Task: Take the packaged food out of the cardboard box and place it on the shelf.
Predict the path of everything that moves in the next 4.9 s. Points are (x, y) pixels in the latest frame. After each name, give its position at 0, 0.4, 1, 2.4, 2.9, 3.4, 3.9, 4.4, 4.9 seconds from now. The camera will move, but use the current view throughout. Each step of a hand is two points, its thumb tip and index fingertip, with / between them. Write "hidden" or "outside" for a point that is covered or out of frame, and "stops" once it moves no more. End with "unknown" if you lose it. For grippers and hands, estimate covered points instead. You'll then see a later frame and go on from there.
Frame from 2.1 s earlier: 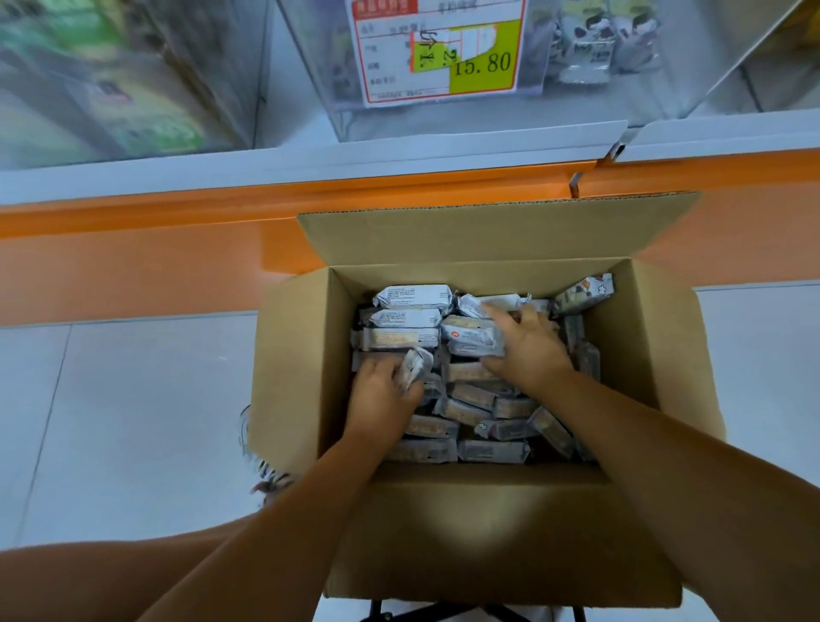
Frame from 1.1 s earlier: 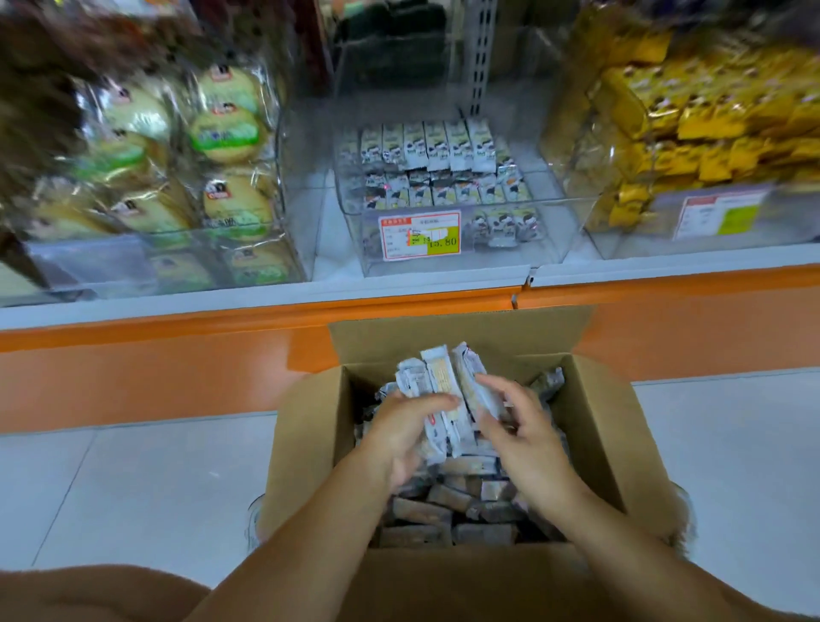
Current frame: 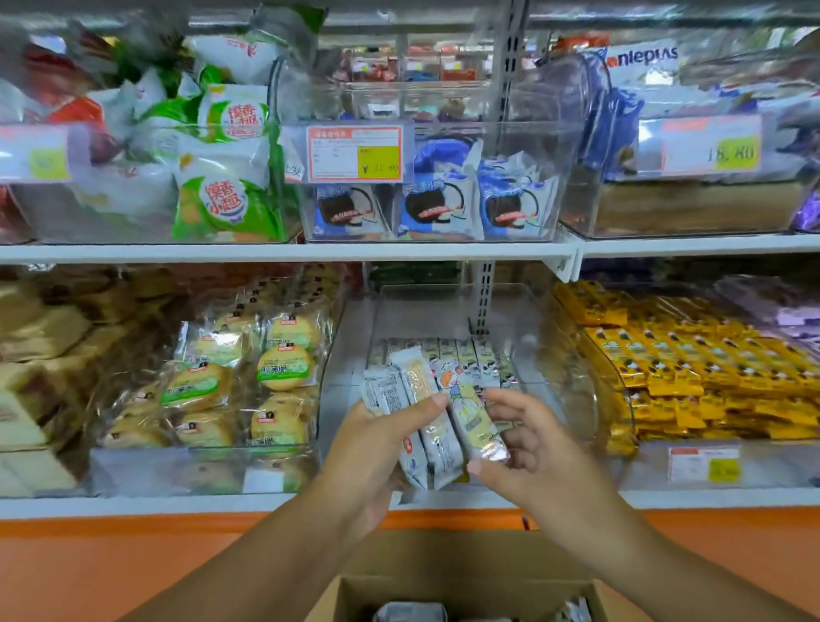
small white snack packet: (471, 415) (464, 415) (510, 344) (501, 357) stops
small white snack packet: (428, 414) (425, 416) (358, 362) (450, 376) (445, 382) (395, 392) (387, 408) hidden hidden
small white snack packet: (395, 423) (392, 424) (332, 367) (390, 393) (379, 384) (337, 405) (320, 407) (386, 379) (441, 395)
left hand: (456, 397)/(440, 386) (443, 404)/(439, 390) (383, 352)/(367, 342) (436, 369)/(435, 354) (415, 369)/(410, 338) (378, 391)/(348, 411) (363, 380)/(348, 409) (386, 373)/(392, 358) (412, 378)/(419, 341)
right hand: (465, 461)/(476, 393) (455, 471)/(465, 404) (520, 362)/(534, 327) (457, 413)/(455, 383) (455, 417)/(453, 380) (392, 417)/(408, 420) (392, 438)/(394, 422) (405, 379)/(400, 360) (461, 419)/(451, 390)

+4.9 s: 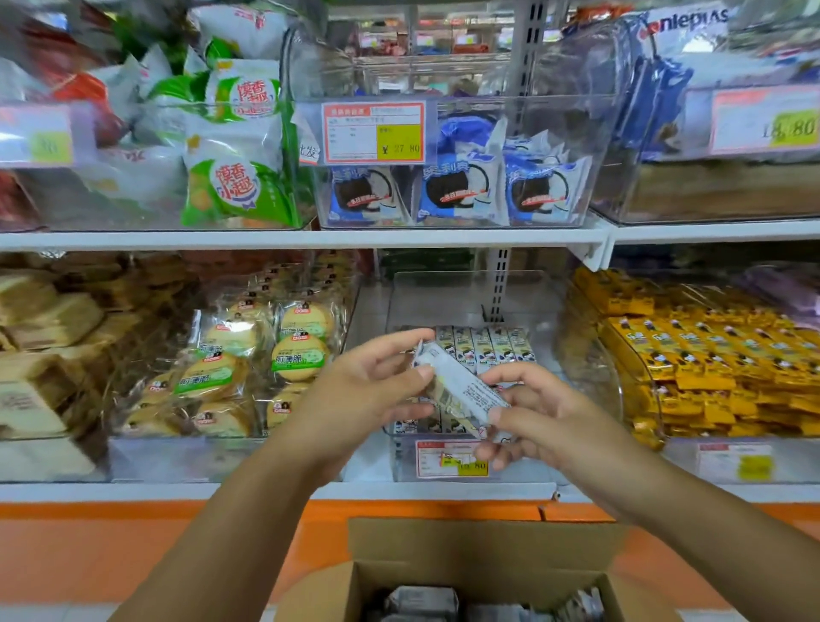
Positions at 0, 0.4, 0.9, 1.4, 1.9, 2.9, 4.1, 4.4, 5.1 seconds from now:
small white snack packet: (461, 389) (438, 383) (460, 359) (430, 403) (429, 403) hidden (435, 408) stops
small white snack packet: hidden hidden hidden hidden hidden outside outside (528, 616) (476, 392)
small white snack packet: hidden hidden hidden hidden hidden hidden outside (488, 621) (385, 373)
small white snack packet: hidden hidden hidden hidden hidden hidden outside outside (350, 389)
small white snack packet: hidden hidden hidden hidden hidden hidden (438, 603) (442, 542) (339, 317)
left hand: (431, 371)/(438, 333) (423, 351)/(413, 337) (412, 359)/(398, 327) (390, 405)/(385, 353) (387, 408)/(387, 357) outside outside outside/(462, 539) (392, 376)/(361, 331)
right hand: (482, 413)/(472, 383) (465, 414)/(454, 372) (483, 343)/(491, 324) (428, 405)/(428, 373) (434, 408)/(433, 368) outside outside outside/(527, 595) (466, 398)/(479, 368)

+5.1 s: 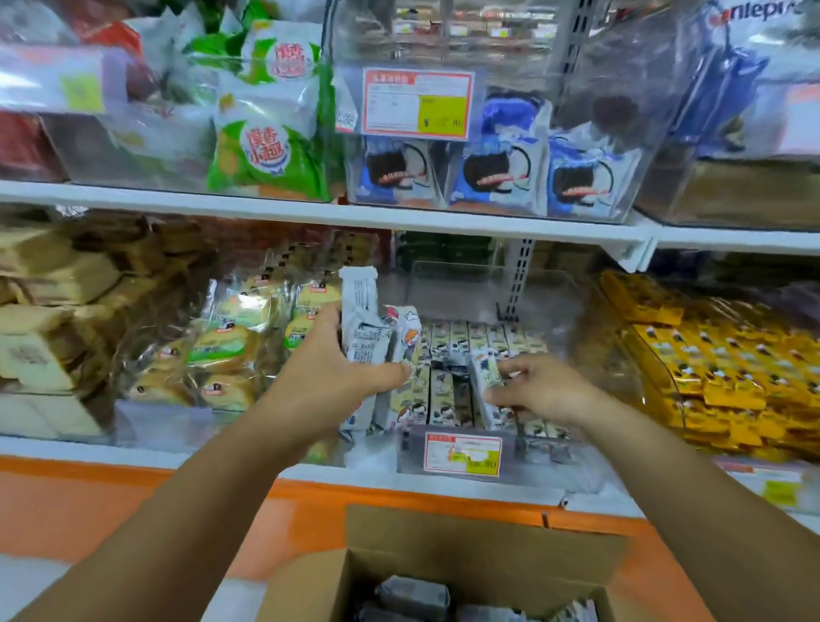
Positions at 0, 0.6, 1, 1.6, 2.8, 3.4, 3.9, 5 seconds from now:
small white snack packet: (489, 389) (466, 398) stops
small white snack packet: (401, 359) (407, 350) (462, 369) (507, 347) hidden hidden hidden (489, 401)
small white snack packet: (364, 372) (372, 369) (419, 387) (388, 367) (462, 389) (498, 384) (514, 375) (518, 406)
small white snack packet: (359, 298) (366, 297) (405, 311) (381, 291) (443, 321) (407, 338) (431, 351) (439, 355)
left hand: (408, 362)/(379, 314) (415, 359)/(387, 311) (480, 369)/(441, 326) (432, 346)/(407, 314) (506, 354)/(459, 335) (459, 355)/(450, 345) (481, 398)/(460, 360) (451, 388)/(454, 348)
right hand: (479, 394)/(493, 364) (459, 419)/(471, 384) (449, 433)/(456, 358) (510, 384)/(515, 351) (458, 434)/(481, 399) (504, 415)/(527, 387) (525, 376)/(538, 339) (519, 356)/(519, 349)

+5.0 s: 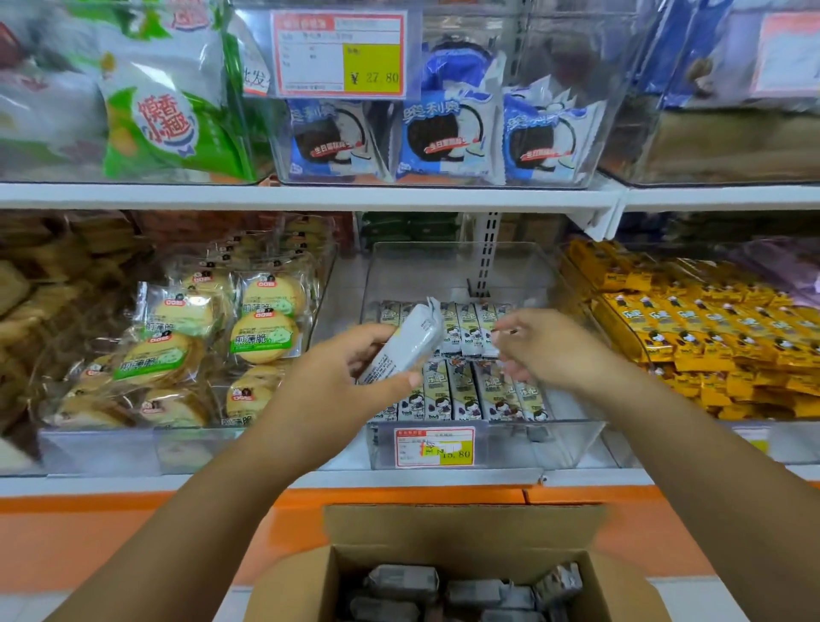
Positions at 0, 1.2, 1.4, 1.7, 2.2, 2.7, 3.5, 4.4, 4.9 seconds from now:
small white snack packet: (402, 346) (500, 354) (518, 352) (517, 374) (514, 388) stops
small white snack packet: hidden hidden hidden hidden hidden hidden outside outside (539, 608)
small white snack packet: hidden hidden hidden hidden hidden hidden hidden outside (485, 573)
small white snack packet: hidden hidden hidden hidden hidden hidden hidden (450, 621) (441, 569)
left hand: (417, 382)/(418, 338) (424, 372)/(411, 296) (394, 383)/(342, 307) (374, 400)/(356, 339) (370, 402)/(354, 342) (368, 510)/(357, 472) outside outside (501, 611)/(494, 574)
right hand: (490, 337)/(490, 329) (527, 376)/(513, 340) (529, 363)/(530, 332) (523, 374)/(519, 352) (513, 418)/(510, 389) (546, 441)/(529, 414) outside outside/(499, 599) outside/(535, 559)

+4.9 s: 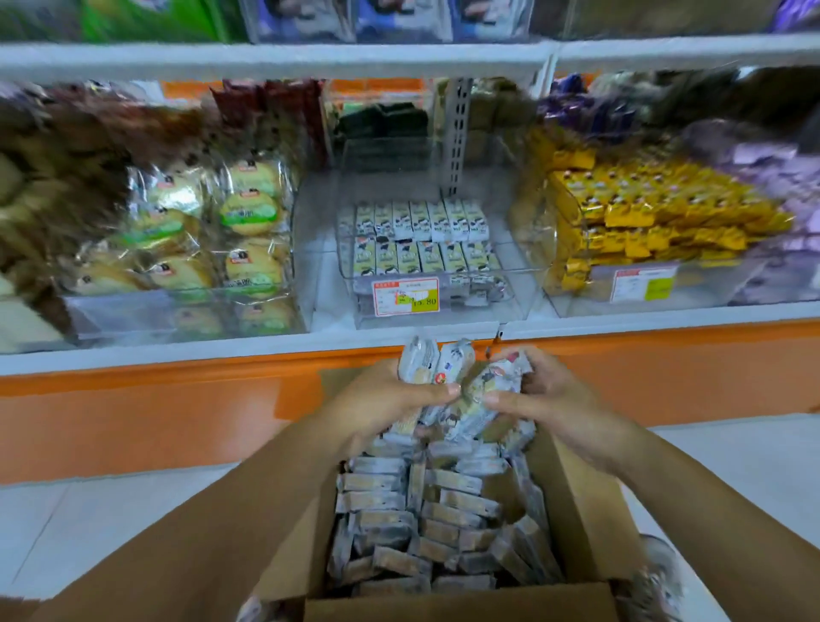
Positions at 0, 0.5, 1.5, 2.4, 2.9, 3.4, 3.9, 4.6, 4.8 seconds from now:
small white snack packet: (488, 398) (504, 306) (509, 243) (515, 267) (520, 274) stops
small white snack packet: (447, 378) (459, 288) (382, 200) (375, 204) (387, 225) (427, 224) (424, 229) (415, 227) (413, 203)
small white snack packet: (414, 378) (422, 284) (342, 192) (333, 197) (351, 228) (383, 222) (353, 212) (328, 201) (284, 165)
left hand: (459, 396)/(455, 382) (473, 304)/(477, 277) (389, 206)/(380, 192) (378, 214)/(369, 193) (394, 226)/(392, 210) (429, 214)/(428, 207) (399, 206)/(394, 188) (372, 213)/(371, 181) (333, 175)/(313, 180)
right hand: (483, 401)/(486, 365) (514, 297)/(500, 233) (498, 233)/(482, 195) (494, 248)/(476, 229) (482, 207)/(466, 195) (437, 244)/(431, 198) (431, 237)/(429, 204) (423, 241)/(417, 205) (415, 208)/(423, 185)

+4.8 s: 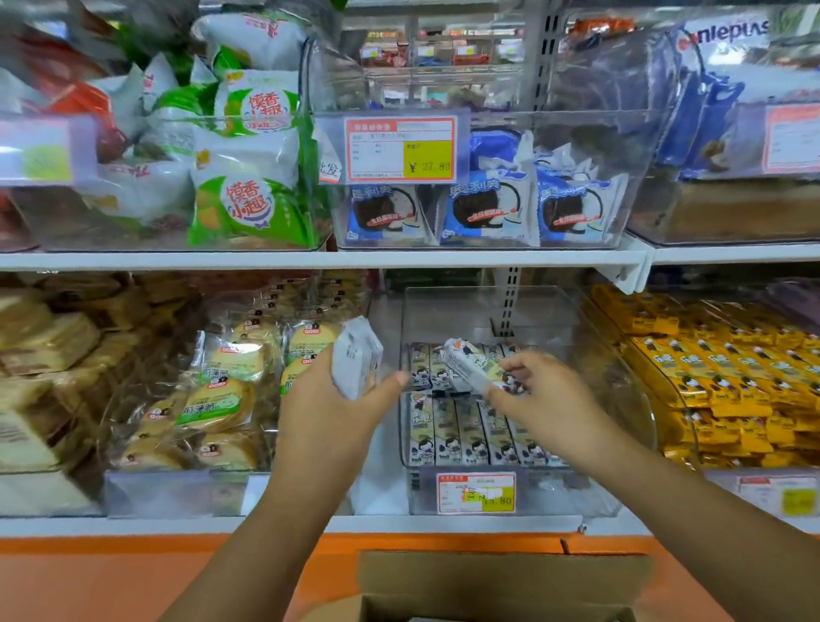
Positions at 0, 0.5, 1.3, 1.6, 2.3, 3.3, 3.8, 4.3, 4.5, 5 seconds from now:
small white snack packet: (477, 368) (419, 361) hidden hidden (418, 355) stops
small white snack packet: (356, 360) (368, 374) (483, 408) (472, 375) (437, 353) hidden hidden hidden (441, 362) (441, 362)
bunch of white snack packets: hidden hidden hidden hidden hidden hidden outside outside outside (521, 571)
left hand: (406, 371)/(384, 377) (397, 382)/(387, 373) (454, 370)/(448, 341) (450, 374)/(449, 367) (407, 398)/(418, 365) outside outside outside outside (565, 575)/(494, 489)
right hand: (484, 385)/(491, 356) (424, 380)/(417, 350) (512, 413)/(488, 385) (486, 387)/(490, 348) (440, 344)/(447, 348) outside outside outside outside (543, 592)/(528, 506)

